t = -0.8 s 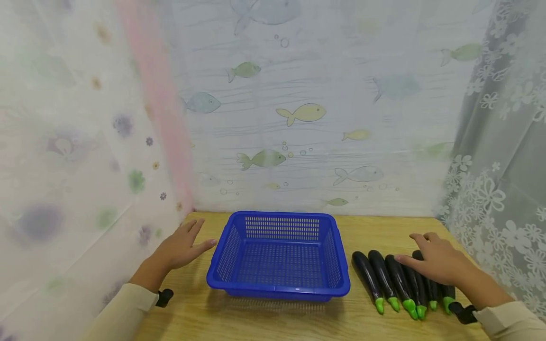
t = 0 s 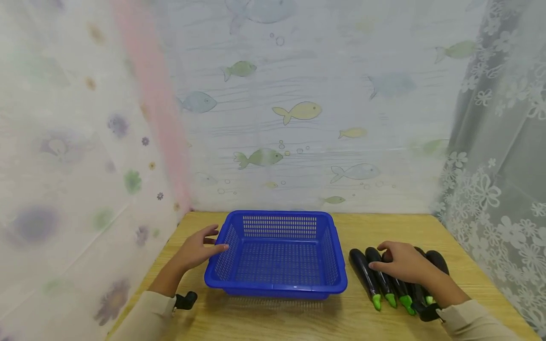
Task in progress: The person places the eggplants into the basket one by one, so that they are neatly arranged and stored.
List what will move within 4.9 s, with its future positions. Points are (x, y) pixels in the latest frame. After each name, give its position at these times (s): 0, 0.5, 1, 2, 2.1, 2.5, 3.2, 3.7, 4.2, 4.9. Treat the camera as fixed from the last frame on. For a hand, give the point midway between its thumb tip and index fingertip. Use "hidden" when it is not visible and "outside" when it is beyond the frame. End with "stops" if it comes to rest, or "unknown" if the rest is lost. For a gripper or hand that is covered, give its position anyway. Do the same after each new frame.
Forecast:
slender dark eggplant: (365, 276) (365, 276) (363, 276) (358, 271) (358, 270) (355, 259) (348, 242) (328, 235) (307, 237) (286, 245)
right hand: (370, 257) (363, 261) (361, 270) (357, 262) (357, 258) (358, 249) (351, 232) (330, 224) (308, 226) (286, 236)

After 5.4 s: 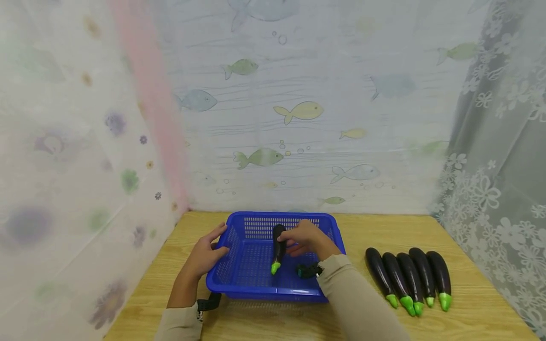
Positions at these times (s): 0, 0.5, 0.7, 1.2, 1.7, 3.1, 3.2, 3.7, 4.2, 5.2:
slender dark eggplant: (279, 248) (265, 256) (262, 258) (257, 259) (252, 261) (247, 261) (246, 261) (241, 261) stops
right hand: (280, 238) (267, 245) (265, 246) (259, 251) (255, 251) (249, 257) (249, 257) (254, 256) (256, 248) (290, 228)

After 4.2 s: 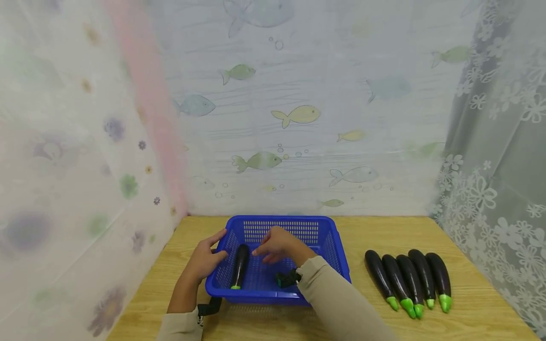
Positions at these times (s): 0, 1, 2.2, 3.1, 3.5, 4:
right hand: (255, 251) (289, 231) (355, 232) (390, 247) (419, 248) (442, 254)

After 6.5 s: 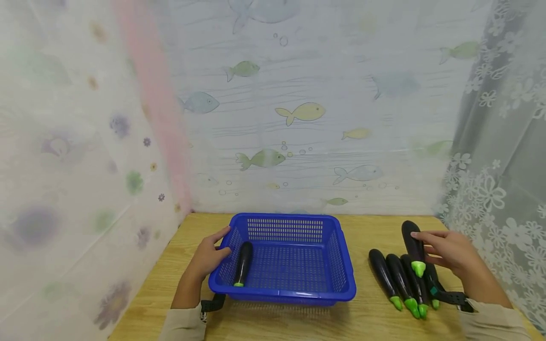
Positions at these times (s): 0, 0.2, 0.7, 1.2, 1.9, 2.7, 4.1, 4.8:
plump dark eggplant: (415, 247) (407, 244) (386, 240) (361, 237) (333, 234) (305, 237) (282, 259) (268, 261)
right hand: (417, 232) (409, 230) (385, 225) (359, 222) (331, 220) (302, 225) (281, 246) (268, 249)

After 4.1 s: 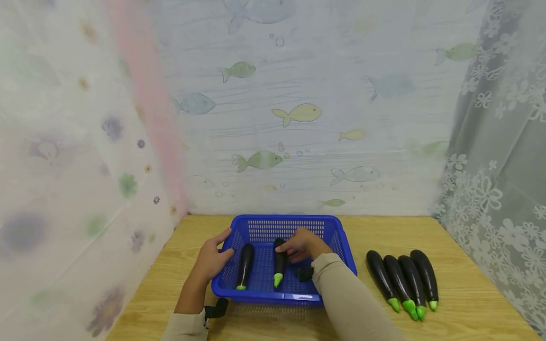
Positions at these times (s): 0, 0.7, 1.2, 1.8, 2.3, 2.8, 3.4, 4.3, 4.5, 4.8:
plump dark eggplant: (280, 261) (265, 264) (262, 264) stops
right hand: (279, 248) (265, 251) (262, 253) (261, 253) (262, 250) (263, 240) (264, 232) (286, 224) (295, 224) (310, 225)

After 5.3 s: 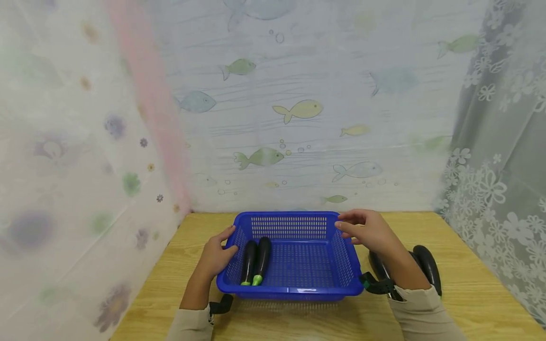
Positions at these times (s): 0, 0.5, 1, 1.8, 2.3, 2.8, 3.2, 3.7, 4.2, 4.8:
right hand: (335, 221) (365, 226) (394, 228) (438, 237) (444, 250) (435, 251) (431, 254) stops

